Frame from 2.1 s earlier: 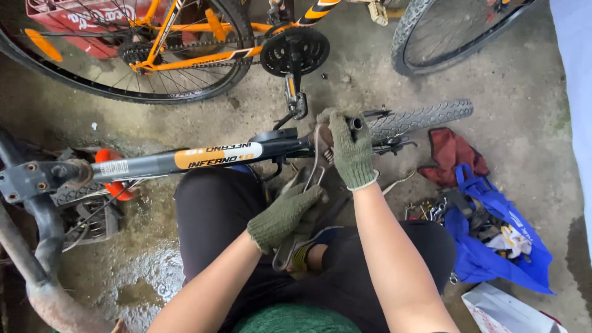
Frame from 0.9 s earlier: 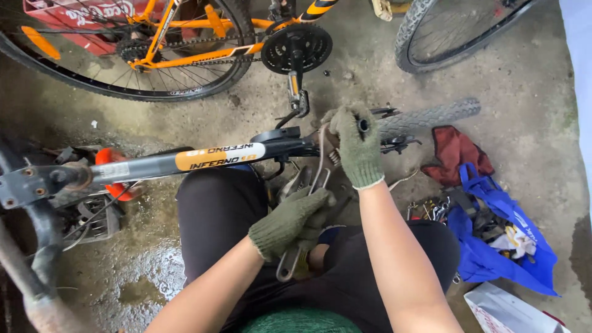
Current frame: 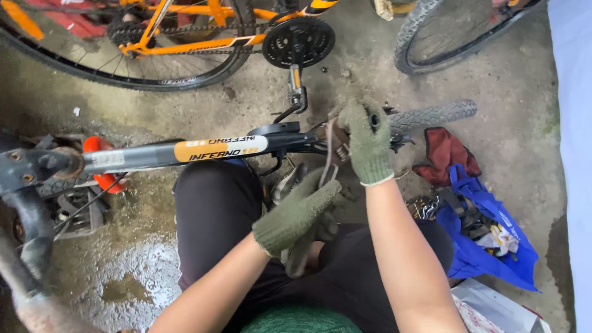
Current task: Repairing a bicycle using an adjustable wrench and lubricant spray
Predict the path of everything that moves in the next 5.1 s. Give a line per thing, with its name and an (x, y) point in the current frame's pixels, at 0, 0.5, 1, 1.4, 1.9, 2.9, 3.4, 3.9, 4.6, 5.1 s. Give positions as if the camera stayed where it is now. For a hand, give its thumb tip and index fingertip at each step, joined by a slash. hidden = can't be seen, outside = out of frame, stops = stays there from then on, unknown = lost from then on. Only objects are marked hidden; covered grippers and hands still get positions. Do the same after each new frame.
large adjustable wrench: (320, 192) (284, 181) (271, 167) (294, 155) (252, 125) (233, 60) (240, 63) stops
lubricant spray can with red straw: hidden (358, 170) (358, 170) (359, 175) (360, 191) (429, 167) (360, 154) (350, 145) stops
small black Inferno bicycle: (256, 144) (234, 146) (234, 146) (234, 146) (212, 122) (219, 90) (227, 94) (228, 99) stops
left hand: (333, 183)/(340, 180) (298, 186)/(301, 165) (251, 159)/(283, 158) (266, 159)/(294, 149) (261, 125)/(267, 114) (235, 32)/(258, 44) (245, 33)/(265, 47) (251, 37)/(270, 49) stops
right hand: (350, 109)/(342, 116) (406, 170)/(412, 164) (351, 173)/(372, 170) (351, 173)/(363, 170) (358, 188)/(364, 192) (403, 173)/(440, 137) (338, 149)/(367, 113) (329, 141)/(352, 110) stops

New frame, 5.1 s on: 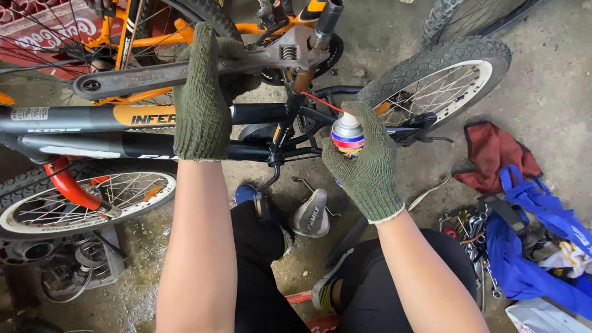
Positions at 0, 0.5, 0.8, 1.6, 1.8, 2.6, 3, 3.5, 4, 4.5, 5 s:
large adjustable wrench: (199, 70) (198, 71) (197, 71) (198, 71) (197, 72) (195, 73) (205, 86) (263, 124) (272, 117) (292, 140) (322, 198)
lubricant spray can with red straw: (348, 144) (347, 145) (338, 148) (313, 151) (308, 150) (382, 160) (457, 165) (409, 168) (398, 176) stops
small black Inferno bicycle: (215, 115) (214, 115) (215, 116) (210, 117) (208, 118) (209, 117) (210, 115) (240, 99) (243, 84) (161, 133) (162, 186)
left hand: (200, 31)/(236, 45) (200, 32)/(236, 45) (201, 34)/(239, 48) (199, 35)/(237, 48) (201, 34)/(239, 51) (201, 36)/(235, 50) (223, 46)/(240, 46) (285, 74)/(282, 62) (324, 104)/(314, 101) (347, 140)/(324, 143) (365, 205)/(341, 200)
right hand: (328, 144)/(346, 106) (328, 143)/(347, 107) (321, 143)/(335, 112) (312, 149)/(317, 115) (313, 149)/(318, 114) (366, 156)/(400, 132) (448, 153)/(491, 151) (393, 164)/(419, 163) (384, 173)/(413, 170) (352, 195)/(348, 173) (328, 259)/(338, 223)

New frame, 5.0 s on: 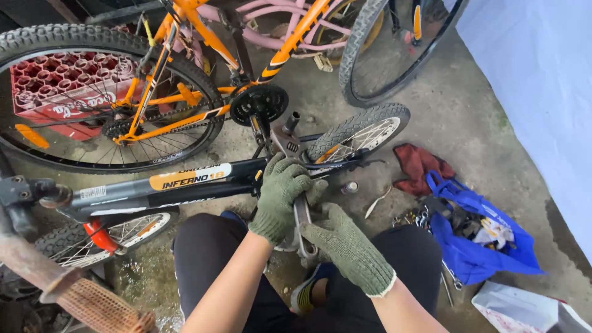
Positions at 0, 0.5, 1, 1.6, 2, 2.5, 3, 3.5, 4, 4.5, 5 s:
large adjustable wrench: (298, 192) (313, 203) (312, 213) (308, 218) (326, 208) (287, 221) (294, 220) (294, 221) (290, 212) (292, 207) (290, 213)
lubricant spray can with red straw: (350, 188) (350, 188) (350, 188) (350, 188) (350, 188) (350, 188) (350, 188) (350, 188) (350, 188) (347, 203) (344, 216)
small black Inferno bicycle: (222, 171) (233, 183) (234, 191) (234, 191) (234, 191) (234, 191) (234, 191) (234, 191) (234, 191) (237, 182) (236, 188)
left hand: (324, 190)/(310, 191) (321, 198)/(302, 170) (311, 189)/(322, 201) (307, 196)/(316, 206) (333, 188)/(336, 196) (299, 207)/(298, 207) (300, 204)/(310, 219) (305, 207)/(310, 212) (304, 197)/(301, 189) (304, 188)/(305, 188) (305, 180)/(303, 189)
right hand: (307, 231)/(311, 213) (322, 262)/(322, 232) (319, 263)/(328, 236) (293, 272)/(299, 241) (338, 257)/(345, 234) (318, 236)/(318, 232) (305, 179)/(307, 180) (301, 178)/(300, 178) (349, 188)/(355, 190) (338, 193)/(348, 187) (346, 213)/(349, 217)

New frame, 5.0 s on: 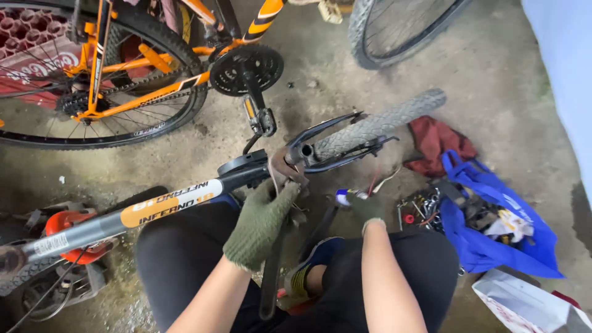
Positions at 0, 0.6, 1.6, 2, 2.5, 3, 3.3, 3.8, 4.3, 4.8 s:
lubricant spray can with red straw: (350, 197) (373, 244) (338, 259) (332, 259) (327, 255) (327, 250) (325, 250) (324, 254) (329, 252) (391, 228)
left hand: (299, 186)/(297, 191) (295, 195)/(291, 191) (287, 214)/(286, 195) (285, 213)/(286, 199) (286, 215)/(289, 209) (285, 214)/(288, 213) (288, 215)/(290, 215) (290, 214)/(290, 212) (288, 213)/(289, 216) (292, 214)/(289, 205)
right hand: (352, 192)/(355, 196) (376, 240)/(422, 227) (312, 232)/(344, 200) (314, 233)/(336, 196) (313, 229)/(335, 195) (312, 227)/(331, 195) (311, 229)/(331, 195) (313, 236)/(328, 200) (313, 235)/(332, 204) (384, 210)/(435, 197)

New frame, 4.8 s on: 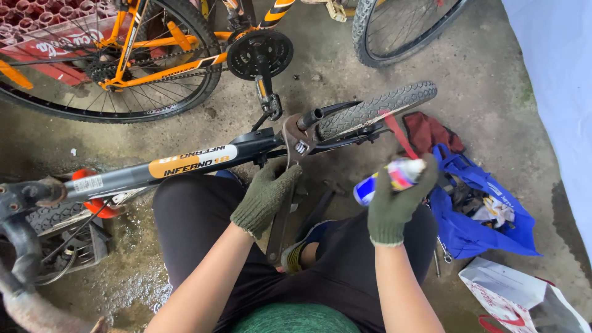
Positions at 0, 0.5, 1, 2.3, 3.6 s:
large adjustable wrench: (288, 187) (294, 184) (307, 178) (303, 188) (295, 194)
lubricant spray can with red straw: (388, 181) (368, 165) (355, 161) (364, 161) (364, 161)
left hand: (304, 167)/(299, 166) (310, 146)/(302, 150) (318, 154)/(313, 156) (314, 183)/(302, 163) (306, 188)/(304, 198)
right hand: (382, 172)/(425, 159) (360, 157)/(382, 158) (343, 162)/(356, 157) (300, 150)/(303, 153) (301, 150)/(304, 152)

